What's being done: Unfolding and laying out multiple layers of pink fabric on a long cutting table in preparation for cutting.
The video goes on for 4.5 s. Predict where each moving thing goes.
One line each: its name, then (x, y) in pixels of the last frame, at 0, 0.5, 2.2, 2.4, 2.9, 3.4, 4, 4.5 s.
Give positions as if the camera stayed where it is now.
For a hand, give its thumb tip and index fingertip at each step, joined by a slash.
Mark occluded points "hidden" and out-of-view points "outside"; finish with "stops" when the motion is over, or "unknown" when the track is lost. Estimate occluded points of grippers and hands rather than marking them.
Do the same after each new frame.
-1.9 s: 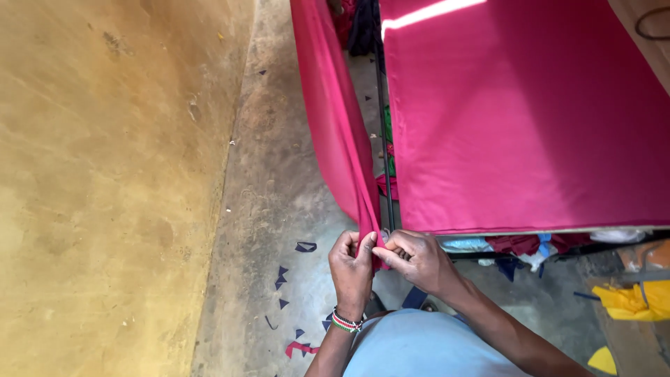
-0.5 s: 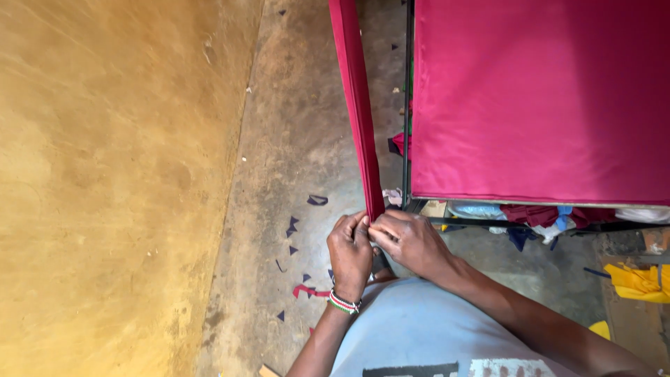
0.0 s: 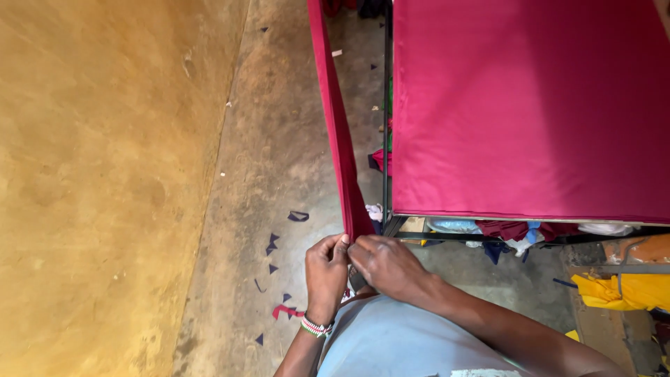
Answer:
pink fabric sheet: (337, 126) (333, 134) (405, 55) (469, 48) (540, 49) (536, 74) (536, 102) (524, 120)
left hand: (346, 236)/(354, 241) (321, 234)/(324, 245) (222, 161)/(224, 158) (300, 167)/(301, 169) (384, 151)/(383, 156) (382, 163)/(380, 164) (384, 186)/(382, 190) (380, 202)/(378, 204)
right hand: (354, 258)/(357, 259) (359, 239)/(350, 231) (552, 168)/(557, 166) (630, 151)/(629, 153) outside outside outside outside

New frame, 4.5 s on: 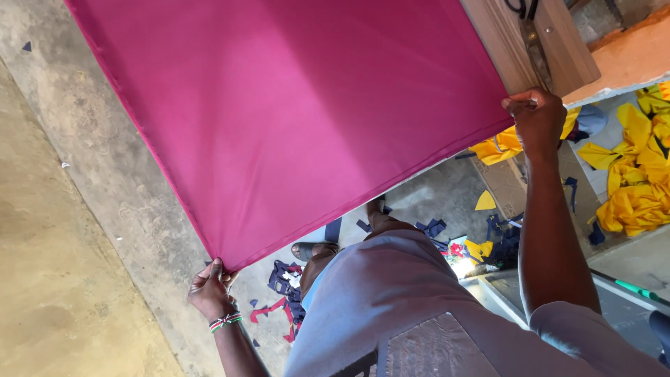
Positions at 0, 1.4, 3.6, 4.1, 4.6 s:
pink fabric sheet: (298, 99) (282, 62) (246, 26) stops
left hand: (218, 260)/(216, 264) (324, 184)/(296, 161) (216, 244)/(230, 234) unknown
right hand: (503, 104)/(510, 99) (502, 109)/(516, 96) (474, 103)/(485, 85) stops

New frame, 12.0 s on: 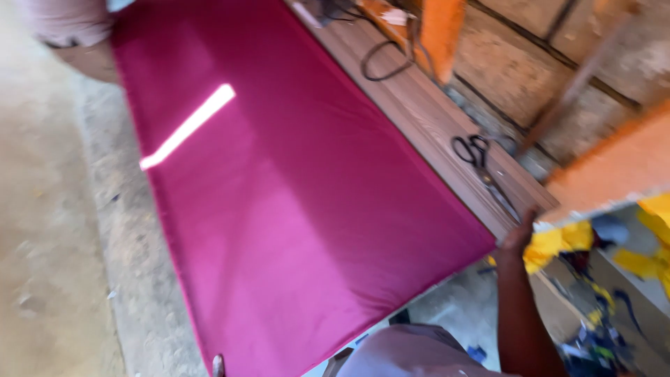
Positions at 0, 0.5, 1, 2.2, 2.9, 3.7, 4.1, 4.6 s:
right hand: (532, 207)/(530, 210) (534, 211)/(532, 212) (530, 210)/(520, 215) outside outside (106, 353)/(126, 333) outside outside

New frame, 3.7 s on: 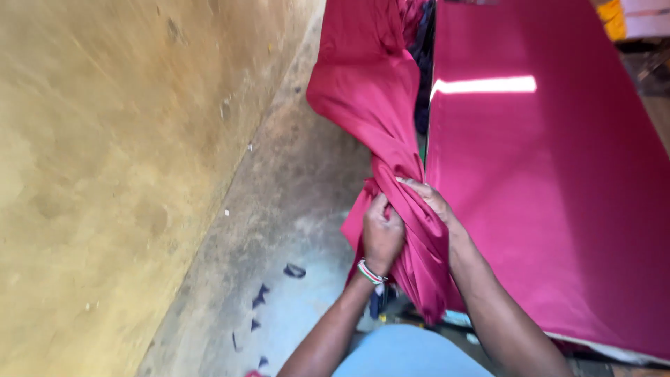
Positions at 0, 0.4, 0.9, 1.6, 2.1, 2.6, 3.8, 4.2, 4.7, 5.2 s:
pink fabric sheet: (377, 115) (370, 175) (332, 209) (322, 177) (358, 180) (374, 147) (382, 135) (383, 149) (391, 130) (410, 122)
left hand: (394, 205)/(401, 195) (375, 274)/(369, 267) (286, 235)/(292, 238) (335, 249)/(335, 232) (373, 230)/(363, 218) (371, 216)/(369, 210) (317, 212)/(328, 205) (319, 211)/(330, 203) (367, 223)/(366, 217) (377, 222)/(371, 222)
right hand: (405, 178)/(405, 177) (381, 241)/(382, 234) (393, 270)/(396, 266) (354, 283)/(349, 275) (385, 250)/(386, 253) (378, 232)/(388, 235) (406, 239)/(408, 236) (403, 245)/(401, 245) (374, 265)/(376, 268) (383, 242)/(379, 235)

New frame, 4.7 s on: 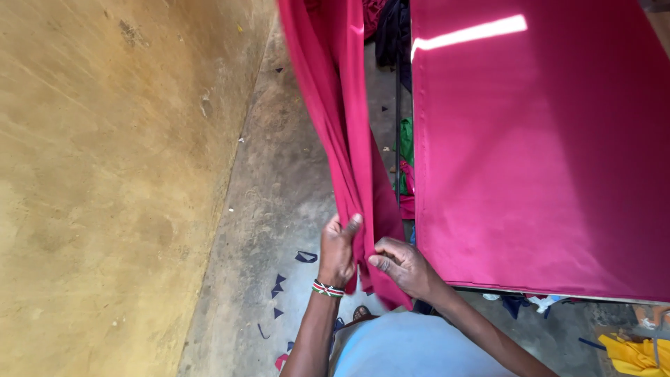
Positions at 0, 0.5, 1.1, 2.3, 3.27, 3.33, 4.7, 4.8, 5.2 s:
pink fabric sheet: (348, 136) (348, 132) (360, 126) (363, 125) (377, 104) (378, 101) (198, 29) (212, 36) (399, 104)
left hand: (359, 214)/(357, 208) (367, 214)/(361, 215) (365, 209)/(368, 212) (356, 202)/(360, 209) (331, 189)/(338, 194) (332, 190)/(338, 198) unknown
right hand: (371, 258)/(374, 260) (375, 235)/(371, 229) (379, 230)/(378, 223) (364, 227)/(359, 230) (337, 175)/(340, 175) (338, 179)/(338, 178) (383, 205)/(382, 204) (417, 199)/(419, 193) (557, 182)/(558, 178)

